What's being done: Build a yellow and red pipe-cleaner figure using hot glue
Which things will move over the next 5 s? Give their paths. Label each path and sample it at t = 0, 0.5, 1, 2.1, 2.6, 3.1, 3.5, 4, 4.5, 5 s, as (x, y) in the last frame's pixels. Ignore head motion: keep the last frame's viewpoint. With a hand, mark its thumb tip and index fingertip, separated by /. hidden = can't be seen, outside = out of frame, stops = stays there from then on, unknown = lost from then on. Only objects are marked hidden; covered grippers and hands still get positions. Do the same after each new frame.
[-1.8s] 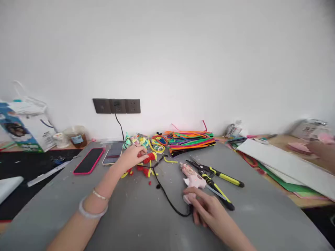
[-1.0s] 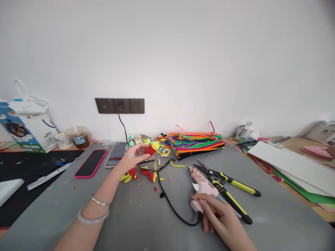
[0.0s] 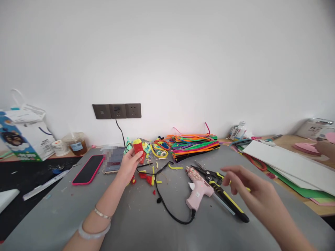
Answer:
red pipe-cleaner cylinder with yellow spiral top: (138, 149) (140, 148) (145, 151) (157, 161) (155, 160) (151, 159) (147, 164) (149, 166) (148, 162) (150, 161)
long yellow pipe cleaner: hidden hidden hidden hidden (188, 122) (196, 110) (183, 147) (174, 140) (166, 150) (182, 155)
left hand: (143, 150)/(142, 147) (144, 150)/(144, 148) (149, 154)/(149, 150) (160, 165)/(160, 158) (160, 164)/(159, 159) (157, 163)/(156, 161) (159, 165)/(154, 171) (163, 169)/(155, 169) (150, 155)/(156, 162) (150, 153)/(153, 157)
right hand: (226, 173)/(219, 173) (186, 143)/(183, 144) (175, 142)/(174, 138) (182, 138)/(182, 139) (189, 124)/(187, 126) (193, 94)/(206, 98) (184, 128)/(201, 140) (169, 146)/(172, 155) (165, 148)/(169, 155) (166, 148)/(166, 152)

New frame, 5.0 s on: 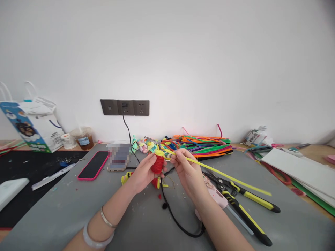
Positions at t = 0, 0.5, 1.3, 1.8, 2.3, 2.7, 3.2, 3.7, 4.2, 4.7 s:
red pipe-cleaner cylinder with yellow spiral top: (158, 163) (160, 165) (165, 168) (154, 157) (162, 170) (168, 181) (171, 182) (171, 177) (168, 174) (168, 175)
pink hot glue gun: (214, 195) (214, 195) (214, 195) (214, 195) (214, 195) (227, 207) (243, 182) (229, 176) (209, 188) (208, 189)
long yellow pipe cleaner: (206, 167) (217, 175) (217, 144) (176, 154) (181, 179) stops
left hand: (159, 155)/(161, 159) (160, 157)/(163, 159) (167, 170)/(162, 160) (158, 160)/(156, 150) (169, 179)/(160, 170) (177, 193)/(173, 180) (177, 192)/(174, 179) (171, 181)/(175, 175) (168, 177)/(172, 172) (169, 178)/(173, 173)
right hand: (177, 151)/(176, 155) (174, 155)/(175, 158) (213, 163)/(206, 163) (183, 160)/(178, 158) (201, 200)/(196, 202) (197, 207)/(197, 210) (229, 202)/(230, 189) (222, 186)/(208, 187) (213, 194)/(199, 203) (212, 195)/(197, 205)

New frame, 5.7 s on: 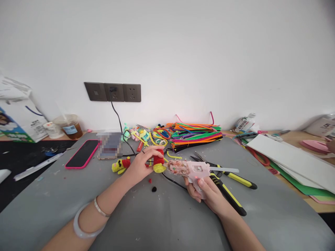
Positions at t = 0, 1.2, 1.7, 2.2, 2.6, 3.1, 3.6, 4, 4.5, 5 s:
red pipe-cleaner cylinder with yellow spiral top: (159, 161) (157, 160) (156, 159) (156, 159) (150, 150) (152, 153) (153, 154) (150, 151) (140, 146) (153, 158)
pink hot glue gun: (194, 172) (194, 171) (198, 170) (200, 159) (212, 158) (207, 179) (203, 181) (193, 199) stops
long yellow pipe cleaner: (169, 164) (169, 164) (169, 164) (169, 164) (169, 164) (169, 164) (169, 164) (169, 164) (166, 154) (262, 148)
left hand: (158, 164)/(162, 159) (157, 162)/(161, 158) (157, 161)/(158, 154) (156, 161)/(156, 154) (152, 154)/(150, 146) (153, 156)/(153, 149) (153, 157)/(153, 149) (151, 154)/(149, 146) (148, 148)/(139, 141) (154, 158)/(153, 153)
right hand: (198, 178)/(185, 187) (197, 179)/(193, 192) (201, 178)/(198, 195) (205, 163)/(190, 169) (215, 158)/(205, 171) (207, 173)/(194, 186) (202, 189)/(198, 189) (193, 180)/(191, 182) (181, 162)/(177, 164) (208, 150)/(196, 155)

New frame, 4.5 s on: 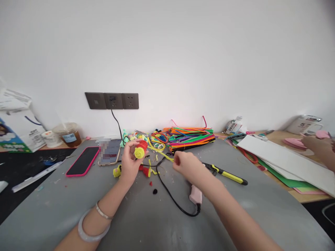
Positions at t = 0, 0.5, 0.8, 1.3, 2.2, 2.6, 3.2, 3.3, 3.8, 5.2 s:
red pipe-cleaner cylinder with yellow spiral top: (141, 150) (153, 160) (156, 164) (157, 165) (159, 165) (159, 166) (159, 165) (158, 163) (156, 157) (155, 158)
long yellow pipe cleaner: (165, 156) (238, 144) (211, 157) (206, 159) (212, 188) (212, 188) (203, 187) (202, 183) (204, 176) (188, 163)
left hand: (148, 152)/(140, 146) (155, 161)/(153, 156) (158, 165)/(157, 159) (160, 165)/(158, 161) (159, 166)/(163, 159) (160, 167)/(163, 160) (160, 168)/(165, 156) (159, 166)/(163, 154) (157, 162)/(160, 147) (155, 159)/(160, 149)
right hand: (179, 164)/(175, 166) (201, 150)/(192, 155) (177, 160)/(176, 163) (172, 162)/(173, 166) (174, 171)/(173, 175) (175, 171)/(172, 175) (170, 171)/(168, 170) (168, 168)/(168, 167) (165, 157)/(165, 161) (164, 161)/(163, 163)

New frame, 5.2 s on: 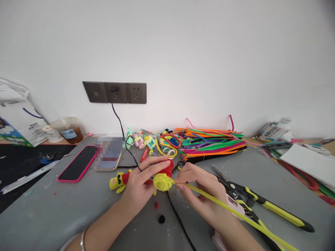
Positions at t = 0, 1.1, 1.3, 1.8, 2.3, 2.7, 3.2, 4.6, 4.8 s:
red pipe-cleaner cylinder with yellow spiral top: (164, 176) (165, 179) (165, 179) (165, 179) (165, 174) (166, 172) (166, 173) (166, 181) (166, 183)
long yellow pipe cleaner: (225, 206) (209, 200) (209, 200) (211, 201) (220, 198) (236, 198) (240, 195) (245, 193) (244, 192)
left hand: (163, 175)/(172, 163) (164, 180)/(172, 166) (164, 179)/(172, 166) (164, 179)/(173, 166) (166, 178)/(170, 162) (169, 181)/(168, 170) (170, 182)/(168, 174) (164, 181)/(167, 175) (164, 181)/(168, 177)
right hand: (177, 182)/(176, 188) (177, 189)/(175, 192) (178, 188)/(174, 191) (178, 188)/(176, 192) (178, 176)/(181, 179) (181, 172)/(181, 175) (181, 170)/(179, 173) (181, 174)/(181, 179) (182, 175)/(181, 180)

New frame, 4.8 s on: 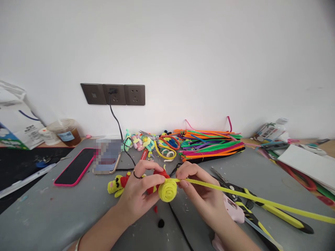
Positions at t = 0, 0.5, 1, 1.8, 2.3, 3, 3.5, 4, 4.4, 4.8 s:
red pipe-cleaner cylinder with yellow spiral top: (165, 186) (166, 187) (167, 187) (166, 187) (165, 180) (163, 176) (164, 186) (163, 184) (163, 187) (164, 178)
long yellow pipe cleaner: (243, 195) (242, 196) (242, 195) (242, 195) (243, 195) (244, 182) (243, 130) (243, 121) (207, 133) (226, 128)
left hand: (163, 184)/(167, 181) (163, 186)/(166, 181) (164, 188)/(165, 178) (165, 188)/(168, 177) (165, 187)/(159, 166) (163, 173)/(156, 161) (166, 171)/(169, 172) (172, 185)/(173, 184) (172, 186)/(162, 187) (174, 188)/(165, 179)
right hand: (181, 178)/(181, 184) (181, 178)/(179, 183) (180, 179)/(179, 183) (179, 179)/(179, 183) (180, 177)/(178, 179) (183, 169)/(184, 168) (185, 167)/(183, 168) (184, 168)/(181, 169) (179, 171)/(177, 172) (180, 169)/(179, 170)

